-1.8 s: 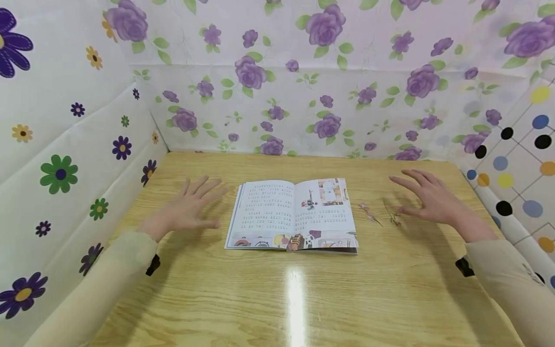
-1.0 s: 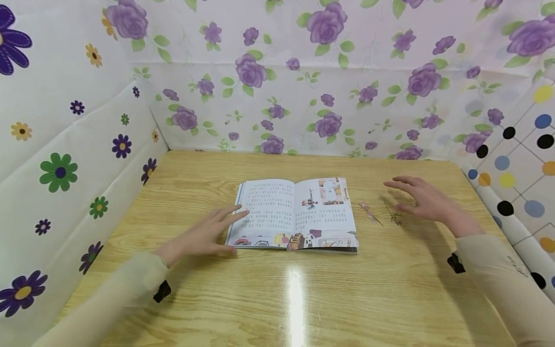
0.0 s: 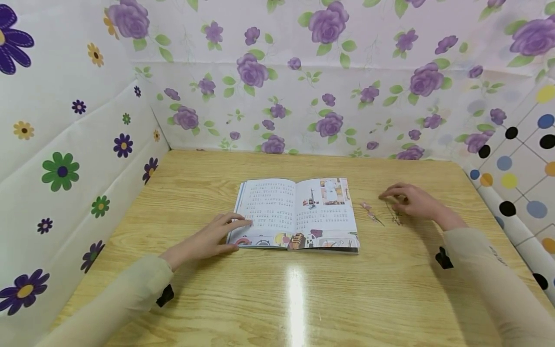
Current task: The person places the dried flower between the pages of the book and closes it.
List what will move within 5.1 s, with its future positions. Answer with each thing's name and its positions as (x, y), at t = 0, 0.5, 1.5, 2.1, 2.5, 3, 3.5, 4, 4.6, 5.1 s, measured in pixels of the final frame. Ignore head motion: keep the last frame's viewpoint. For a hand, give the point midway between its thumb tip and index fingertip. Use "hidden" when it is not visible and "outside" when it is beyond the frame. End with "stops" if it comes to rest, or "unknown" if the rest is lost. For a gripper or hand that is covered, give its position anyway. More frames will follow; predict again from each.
dark dried flower sprig: (394, 214) (394, 214) (388, 214) (385, 214) (385, 214) (384, 213) (381, 208) (367, 190) (336, 176) (316, 189)
right hand: (380, 200) (380, 200) (382, 199) (383, 200) (385, 200) (385, 200) (385, 198) (372, 177) (343, 167) (324, 177)

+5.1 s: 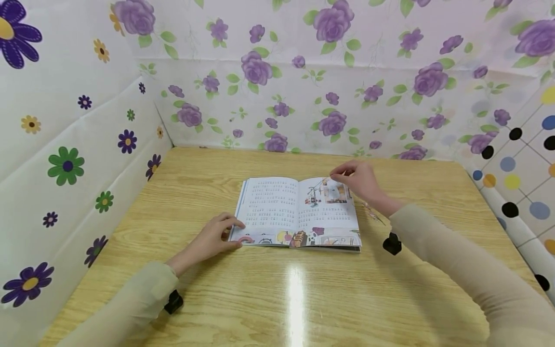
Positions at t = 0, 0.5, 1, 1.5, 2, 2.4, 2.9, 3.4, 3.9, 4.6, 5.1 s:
dark dried flower sprig: (318, 188) (307, 203) (305, 210) stops
right hand: (327, 175) (315, 192) (314, 196) (313, 198) (312, 201) (315, 203) (316, 205) (319, 201) (329, 184) (336, 188) (337, 190)

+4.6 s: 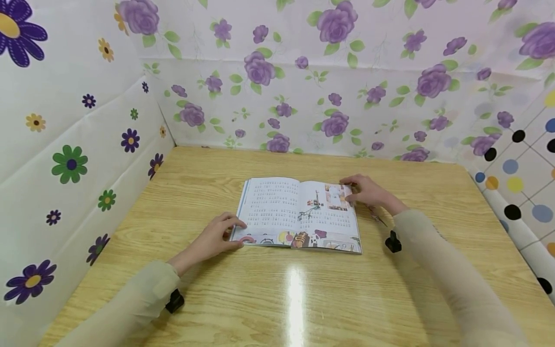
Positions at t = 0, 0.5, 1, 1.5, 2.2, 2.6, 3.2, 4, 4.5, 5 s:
right hand: (338, 189) (339, 190) (337, 190) (338, 190) (337, 190) (336, 191) (341, 190) (343, 185) (334, 179) (307, 190)

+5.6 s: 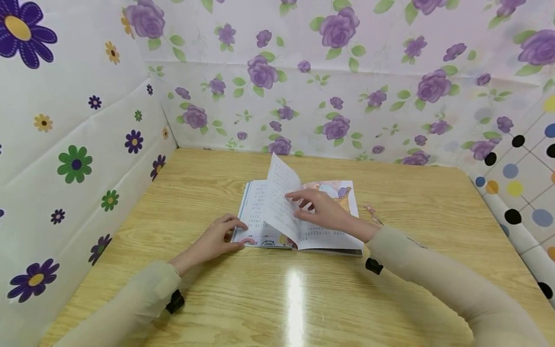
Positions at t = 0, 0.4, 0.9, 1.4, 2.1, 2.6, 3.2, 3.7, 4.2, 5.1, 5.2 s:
right hand: (287, 204) (282, 210) (279, 216) (280, 218) (281, 219) (284, 215) (328, 183) (363, 191) (378, 214) stops

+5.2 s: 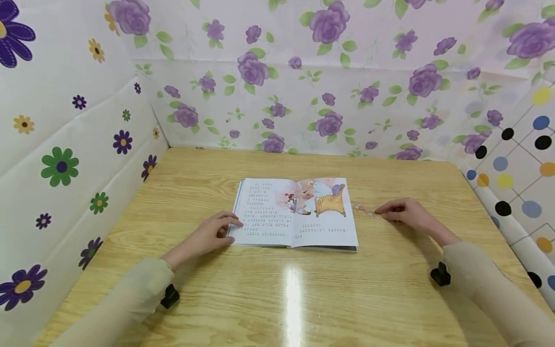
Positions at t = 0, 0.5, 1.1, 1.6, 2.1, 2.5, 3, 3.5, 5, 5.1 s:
pink dried flower sprig: (366, 210) (366, 210) (369, 217) (368, 216) (371, 193) (361, 180) (334, 178) (312, 190) (304, 207) (304, 207)
right hand: (374, 212) (375, 210) (375, 210) (375, 209) (378, 193) (369, 181) (345, 178) (323, 187) (313, 204) (313, 204)

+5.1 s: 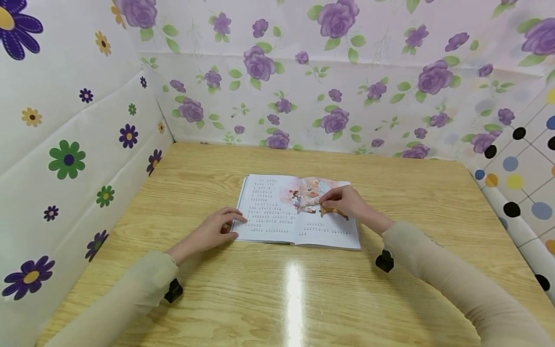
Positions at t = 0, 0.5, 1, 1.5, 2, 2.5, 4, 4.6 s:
left hand: (240, 227) (240, 227) (240, 227) (240, 227) (241, 227) (239, 220) (257, 172) (286, 161)
right hand: (317, 202) (317, 203) (316, 202) (320, 198) (342, 207) (348, 223) stops

